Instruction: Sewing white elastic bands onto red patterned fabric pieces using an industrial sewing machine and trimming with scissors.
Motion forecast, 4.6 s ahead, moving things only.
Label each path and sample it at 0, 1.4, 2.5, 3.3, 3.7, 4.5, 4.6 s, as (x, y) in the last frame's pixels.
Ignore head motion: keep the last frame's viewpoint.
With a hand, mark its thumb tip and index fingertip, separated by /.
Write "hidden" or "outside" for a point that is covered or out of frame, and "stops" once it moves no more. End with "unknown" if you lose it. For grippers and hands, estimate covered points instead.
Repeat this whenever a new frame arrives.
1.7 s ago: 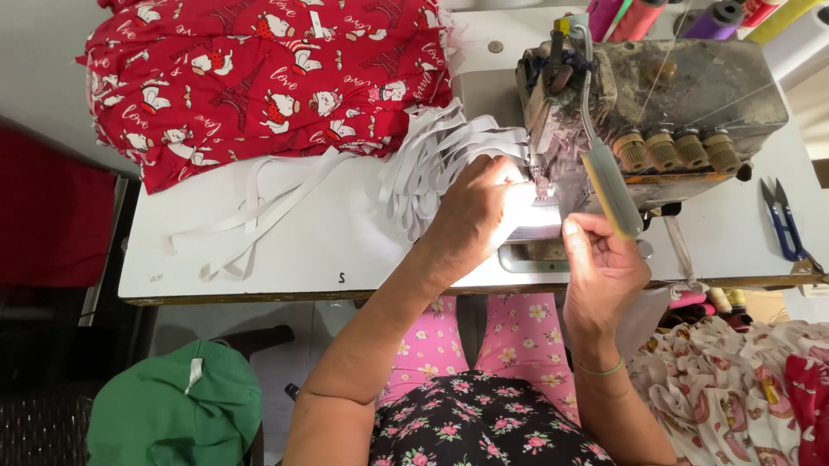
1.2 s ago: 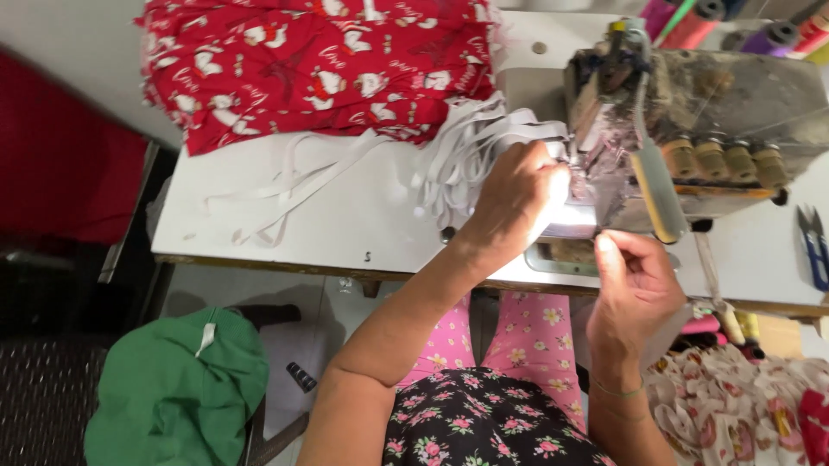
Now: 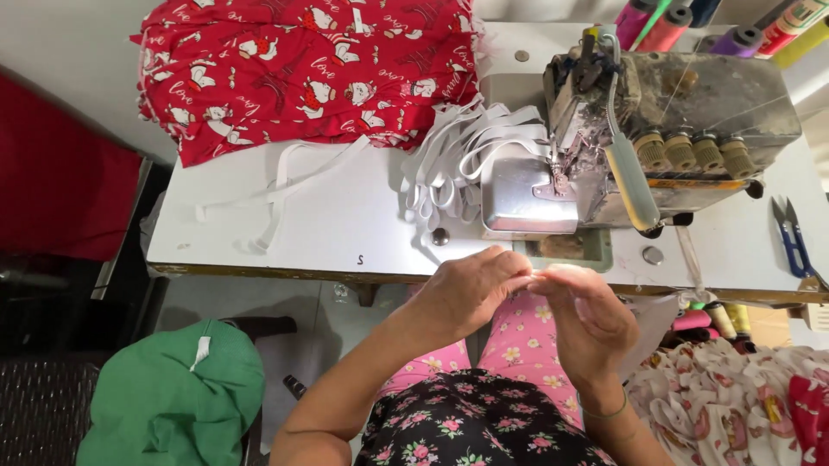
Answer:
white elastic strip: (479, 269) (547, 251) (548, 240) (547, 191) (547, 192) (535, 204) (516, 202)
left hand: (522, 284)/(523, 275) (543, 272)/(557, 263) (551, 241)/(561, 224) (539, 189)/(543, 197) (538, 190)/(538, 196) (536, 179)/(541, 179) (519, 181)/(531, 168)
right hand: (545, 286)/(548, 271) (558, 266)/(566, 254) (574, 230)/(578, 234) (576, 190)/(576, 185) (597, 213)/(603, 206) (588, 242)/(591, 237) (593, 252)/(596, 248)

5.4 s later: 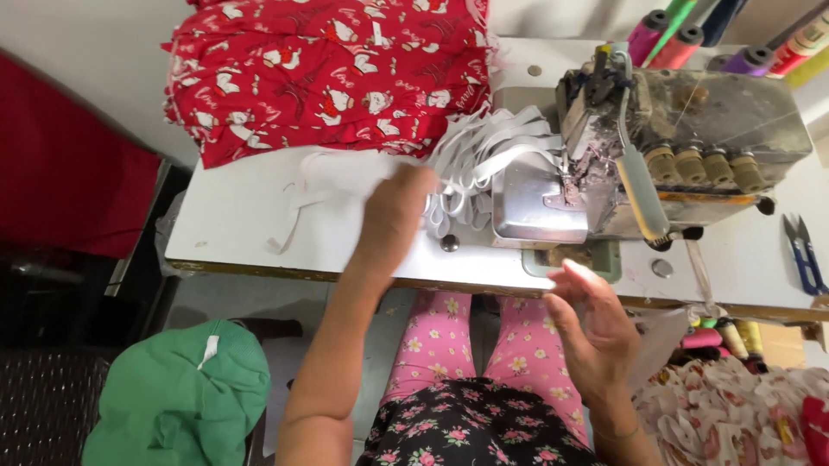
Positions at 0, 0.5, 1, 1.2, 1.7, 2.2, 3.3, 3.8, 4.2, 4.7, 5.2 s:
white elastic strip: (356, 188) (575, 278) (489, 281) (505, 277) (556, 265) (556, 262) (554, 214) (551, 215) (538, 222) (516, 157) (516, 157)
left hand: (419, 202)/(432, 190) (494, 294)/(507, 285) (424, 311)/(434, 297) (470, 257)/(486, 276) (561, 273)/(566, 266) (562, 269)/(564, 265) (556, 200)/(557, 204) (552, 202)/(556, 206) (549, 196)/(553, 203) (400, 163)/(411, 148) (357, 167)/(357, 153)
right hand: (551, 300)/(568, 263) (678, 261)/(682, 271) (584, 279)/(588, 275) (575, 280)/(584, 278) (571, 277)/(573, 268) (567, 277)/(569, 267) (592, 208)/(593, 200) (602, 224)/(609, 210) (608, 243)/(616, 235) (611, 290)/(616, 280) (559, 298)/(549, 291)

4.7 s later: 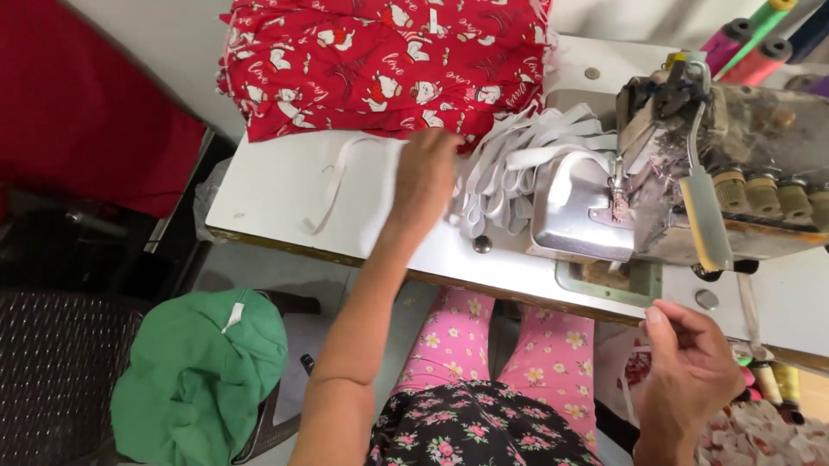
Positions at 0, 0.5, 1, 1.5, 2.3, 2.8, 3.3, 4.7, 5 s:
white elastic strip: (339, 166) (341, 154) (383, 170) (380, 190) (578, 293) (492, 290) (586, 290) (581, 278) (602, 238)
left hand: (444, 153)/(457, 138) (398, 152)/(400, 139) (409, 179)/(407, 171) (439, 210)/(435, 208) (505, 287)/(508, 282) (424, 273)/(415, 264) (595, 297)/(596, 287) (613, 286)/(616, 272) (600, 246)/(604, 243)
right hand: (655, 311)/(662, 301) (597, 312)/(587, 303) (588, 328)/(576, 329) (575, 321)/(560, 305) (679, 305)/(685, 292) (601, 307)/(612, 298) (607, 301)/(625, 285) (624, 290)/(631, 280) (629, 238)/(644, 232)

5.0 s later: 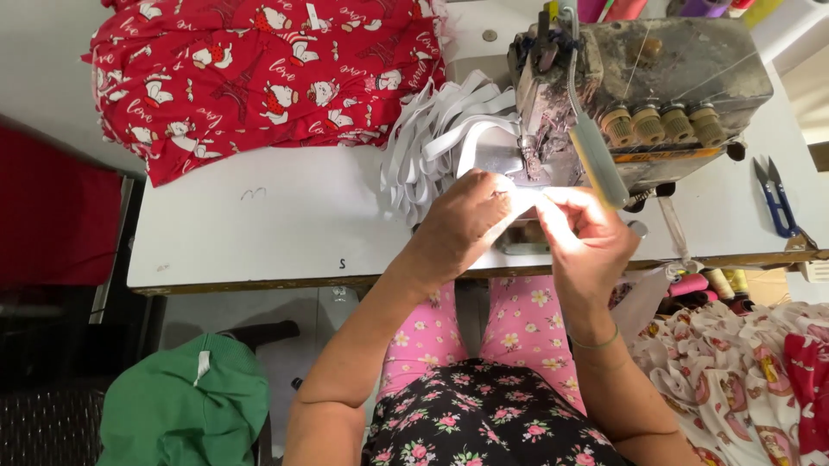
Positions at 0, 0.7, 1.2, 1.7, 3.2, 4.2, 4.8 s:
blue thread snips: (775, 197) (775, 197) (775, 197) (775, 197) (522, 203) (361, 230) (343, 239)
pile of white elastic loops: (434, 140) (434, 140) (434, 140) (434, 140) (417, 138) (397, 156) (390, 165)
white elastic strip: (518, 201) (517, 177) (520, 173) (515, 169) (459, 166) hidden hidden
small bunch of white elastic loops: hidden hidden hidden hidden hidden (316, 244) (291, 251)
left hand: (509, 213)/(511, 209) (509, 179)/(510, 165) (508, 169)/(517, 164) (490, 159)/(501, 178) (457, 168)/(457, 170) (331, 246)/(322, 229) (294, 245)/(293, 241)
right hand: (534, 198)/(544, 189) (547, 171)/(548, 165) (564, 190)/(567, 176) (728, 208)/(722, 206) (507, 221)/(521, 223) (337, 237)/(350, 228) (324, 247)/(335, 235)

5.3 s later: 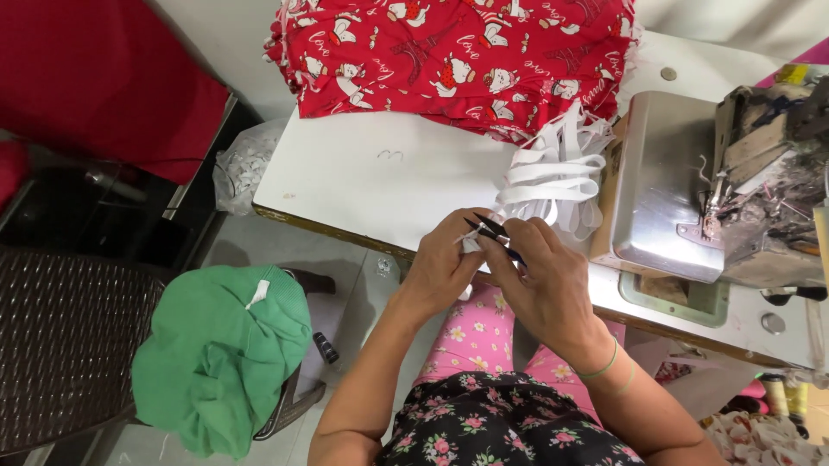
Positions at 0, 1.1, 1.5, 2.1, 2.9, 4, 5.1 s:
blue thread snips: (499, 238) (500, 225) (497, 236) (515, 234) (501, 226) (523, 227) (493, 227)
small bunch of white elastic loops: (469, 249) (451, 239) (466, 237) (494, 227) (450, 236) (460, 227) (461, 244)
left hand: (490, 241)/(494, 221) (453, 231)/(465, 234) (496, 236)/(488, 220) (517, 217)/(521, 204) (446, 221)/(461, 210) (476, 205)/(469, 209) (476, 228)/(486, 193)
right hand: (482, 243)/(502, 235) (487, 226)/(503, 226) (484, 237)/(500, 231) (502, 244)/(509, 239) (486, 231)/(505, 224) (504, 230)/(518, 226) (472, 229)/(495, 225)

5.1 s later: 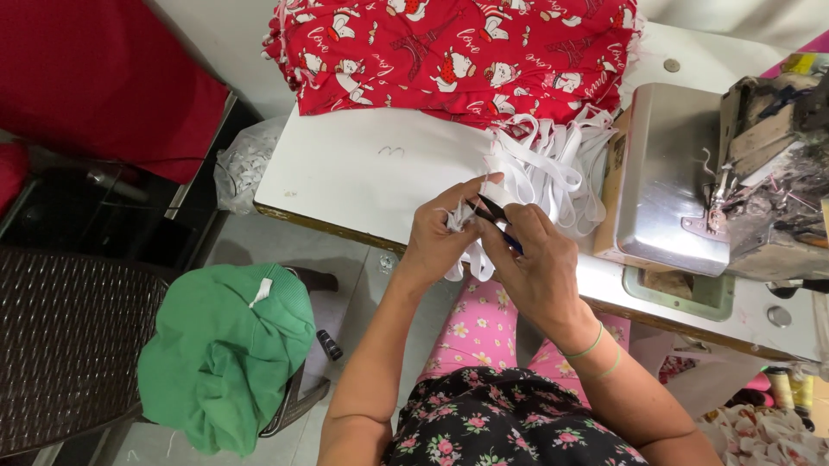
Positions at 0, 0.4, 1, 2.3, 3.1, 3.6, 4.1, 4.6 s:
blue thread snips: (499, 221) (501, 223) (492, 229) (461, 212) (461, 215) (456, 203) (497, 179) (497, 182)
small bunch of white elastic loops: (466, 239) (464, 242) (463, 241) (424, 228) (427, 227) (406, 221) (394, 214) (408, 188)
left hand: (481, 223)/(491, 187) (496, 228)/(508, 192) (496, 226)/(509, 209) (445, 227)/(440, 204) (440, 219)/(450, 198) (427, 213)/(421, 226) (397, 199)/(409, 191) (409, 171)/(417, 165)
right hand: (478, 224)/(501, 219) (482, 226)/(503, 223) (482, 235)/(498, 233) (450, 215)/(463, 214) (456, 216)/(461, 225) (445, 208)/(460, 209) (483, 184)/(495, 188) (493, 193)/(498, 189)

